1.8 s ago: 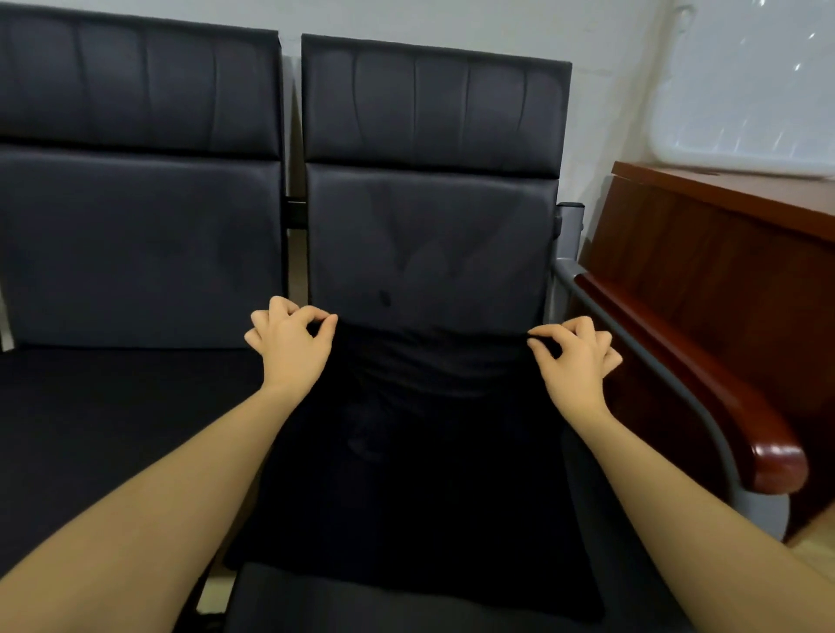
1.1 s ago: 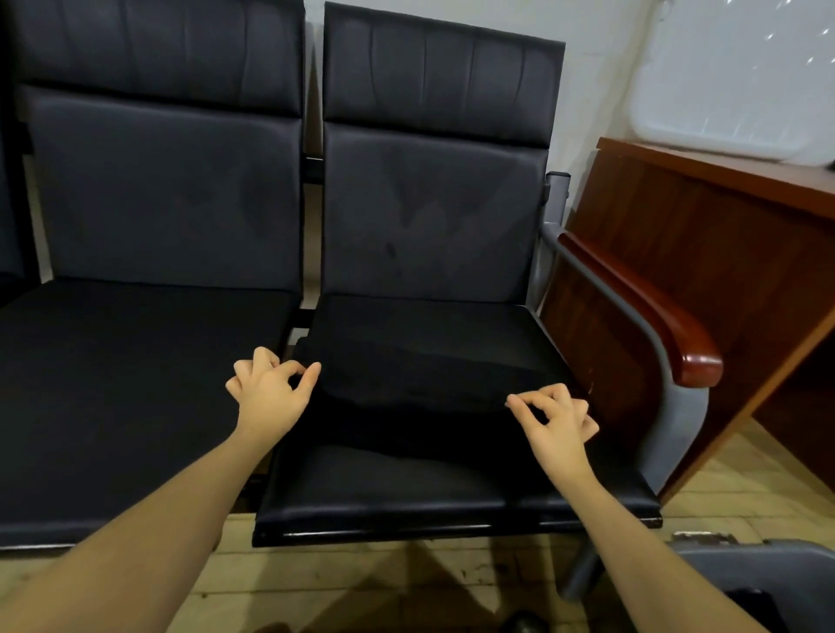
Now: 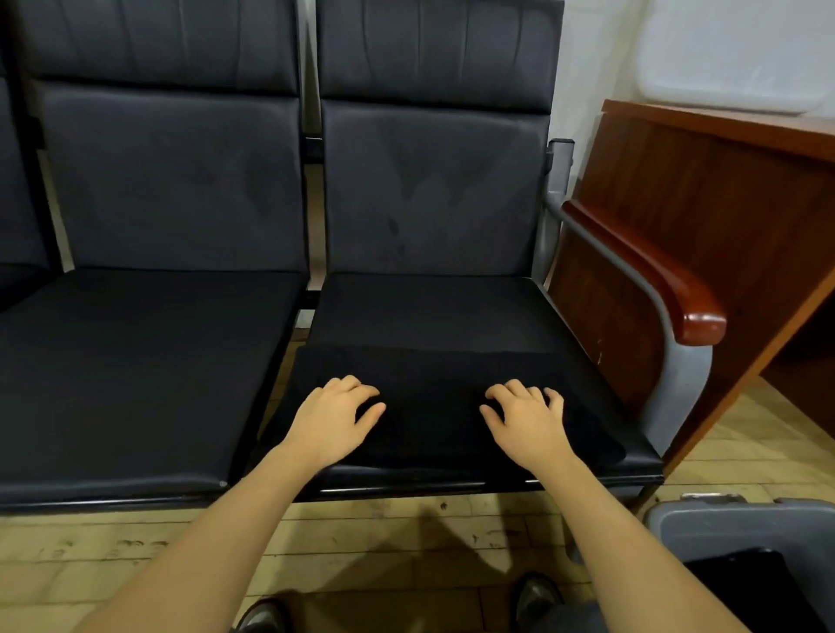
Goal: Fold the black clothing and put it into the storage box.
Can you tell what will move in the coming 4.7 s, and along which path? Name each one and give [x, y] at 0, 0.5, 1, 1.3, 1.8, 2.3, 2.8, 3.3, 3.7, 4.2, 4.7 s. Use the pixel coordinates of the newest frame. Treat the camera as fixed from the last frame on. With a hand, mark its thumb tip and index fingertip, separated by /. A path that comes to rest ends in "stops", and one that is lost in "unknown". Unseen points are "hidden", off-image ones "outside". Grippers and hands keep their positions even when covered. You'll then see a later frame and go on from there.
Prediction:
black clothing: [437, 411] [440, 413] [452, 413] [465, 422] [461, 419] [454, 420] [433, 419] [476, 422] [495, 420] [482, 422] [471, 405]
left hand: [383, 401]/[381, 383] [325, 364]/[314, 346] [314, 358]/[310, 342] [356, 370]/[353, 350] [331, 364]/[311, 341] [318, 349]/[319, 323] [357, 328]/[358, 300] [496, 337]/[499, 315] [544, 355]/[546, 331] [475, 379]/[474, 364] [447, 362]/[450, 351]
right hand: [483, 400]/[484, 388] [405, 378]/[403, 355] [430, 381]/[426, 357] [437, 386]/[435, 363] [431, 377]/[432, 354] [400, 382]/[400, 353] [418, 368]/[413, 349] [503, 387]/[502, 371] [558, 369]/[548, 364] [504, 377]/[502, 362] [500, 363]/[494, 353]

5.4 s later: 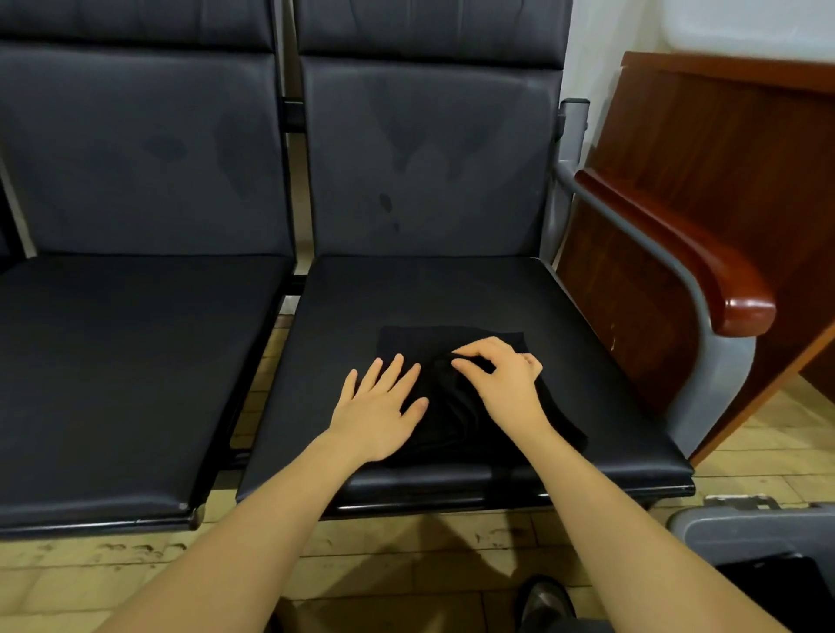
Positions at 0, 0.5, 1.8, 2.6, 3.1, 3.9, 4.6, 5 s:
black clothing: [457, 398] [478, 405] [450, 415] [449, 413] [618, 385] outside outside outside
left hand: [423, 396]/[418, 360] [470, 428]/[473, 390] [456, 408]/[456, 367] [396, 369]/[402, 336] [506, 282]/[506, 232] outside outside outside
right hand: [456, 354]/[450, 350] [531, 345]/[524, 368] [527, 367]/[530, 369] [497, 370]/[484, 340] [678, 322]/[668, 271] outside outside outside

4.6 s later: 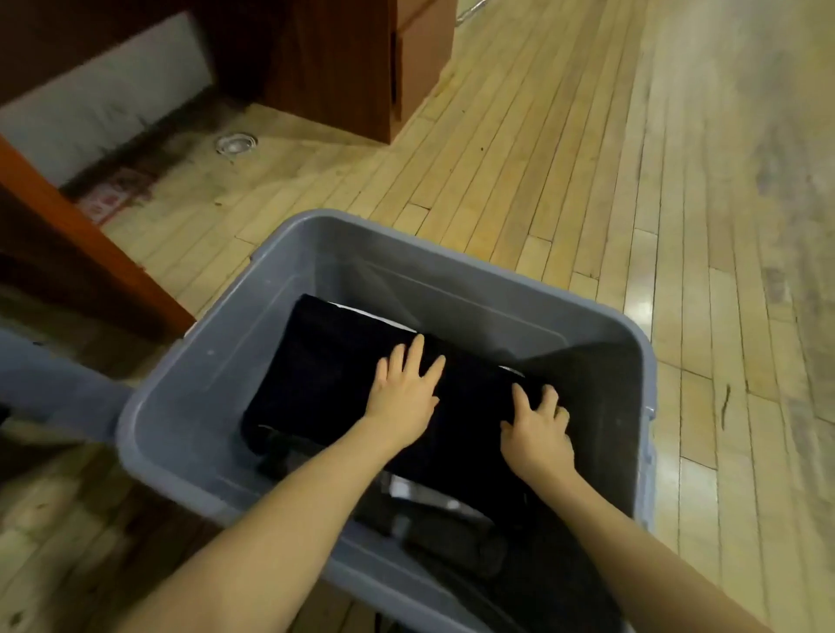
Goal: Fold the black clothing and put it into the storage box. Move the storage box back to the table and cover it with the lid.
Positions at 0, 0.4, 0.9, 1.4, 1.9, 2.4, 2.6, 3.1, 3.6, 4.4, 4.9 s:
black clothing: [398, 405] [392, 405] [393, 415] outside stops
gray plastic storage box: [398, 424] [398, 424] [398, 424] [398, 424] [413, 384] [410, 342] [413, 354] [403, 441] [354, 392] hidden hidden
left hand: [436, 389]/[440, 345] [430, 417]/[424, 376] [344, 376]/[326, 334] [286, 411]/[252, 380] [287, 344]/[277, 339] [275, 293]/[248, 276] [299, 346]/[223, 319] [268, 362]/[198, 322] [253, 332]/[201, 294] outside unknown
right hand: [508, 415]/[520, 380] [456, 392]/[456, 362] [422, 352]/[423, 322] [393, 302]/[402, 253] [430, 285]/[450, 231] [462, 281]/[486, 213] [463, 285]/[487, 220] [486, 345]/[512, 285] [480, 322]/[506, 268] outside unknown

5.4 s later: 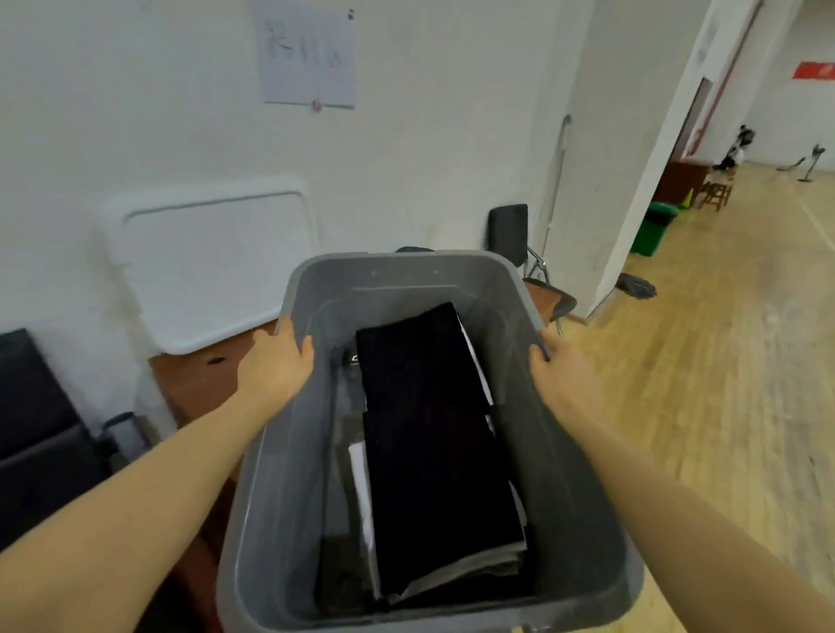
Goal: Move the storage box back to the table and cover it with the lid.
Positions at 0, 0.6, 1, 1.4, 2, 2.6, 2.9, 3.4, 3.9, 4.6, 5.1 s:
gray plastic storage box: [424, 444] [309, 370] [331, 345] [329, 344] [361, 373] stops
white plastic lid: [215, 265] [215, 265] [215, 265] [215, 265] [215, 265] [215, 265] [215, 265] [243, 158] [322, 36] [381, 109] [260, 208]
left hand: [307, 335]/[282, 312] [178, 307]/[155, 308] [209, 299]/[191, 309] [215, 295]/[201, 313] [221, 236]/[200, 230] [186, 219]/[159, 191] [186, 223]/[172, 198] [182, 169]/[175, 141] [208, 39]/[202, 6] [235, 99]/[212, 83] [160, 207]/[128, 191]
right hand: [536, 345]/[529, 330] [376, 275]/[373, 274] [369, 260]/[368, 253] [363, 260]/[359, 259] [279, 226]/[272, 206] [219, 214]/[217, 180] [221, 214]/[222, 194] [227, 173]/[224, 149] [258, 53]/[256, 24] [277, 93]/[263, 62] [231, 239]/[218, 214]

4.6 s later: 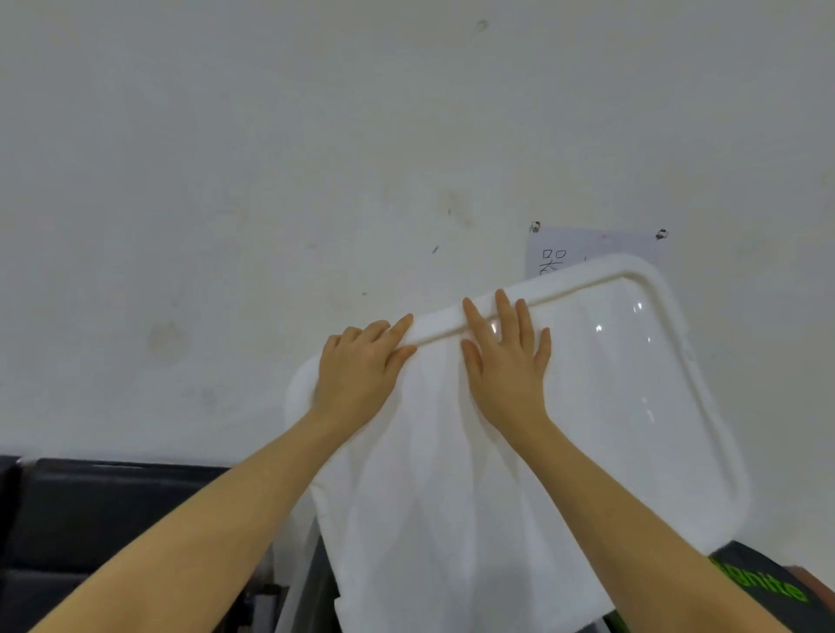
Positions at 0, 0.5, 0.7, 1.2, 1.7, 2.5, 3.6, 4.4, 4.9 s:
white plastic lid: [515, 457] [420, 496] [405, 517] [430, 562] [417, 555] [456, 591] [450, 607] [453, 604] [444, 632]
left hand: [406, 345]/[403, 323] [325, 429]/[317, 404] [310, 460]/[301, 432] [277, 548]/[275, 562] outside outside outside outside outside/[378, 602]
right hand: [469, 338]/[469, 303] [380, 482]/[387, 445] [366, 515]/[373, 479] [372, 570]/[371, 552] outside outside outside outside outside/[477, 615]

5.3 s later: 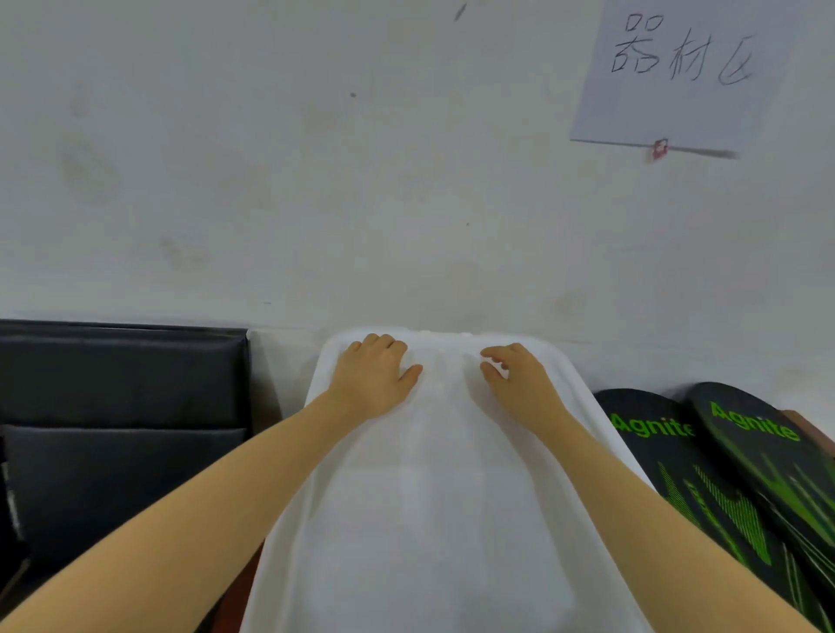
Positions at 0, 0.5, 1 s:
left hand: [415, 361]/[399, 349] [427, 326]/[419, 322] [435, 332]/[426, 325]
right hand: [486, 363]/[482, 351] [466, 336]/[468, 323] [464, 335]/[470, 310]

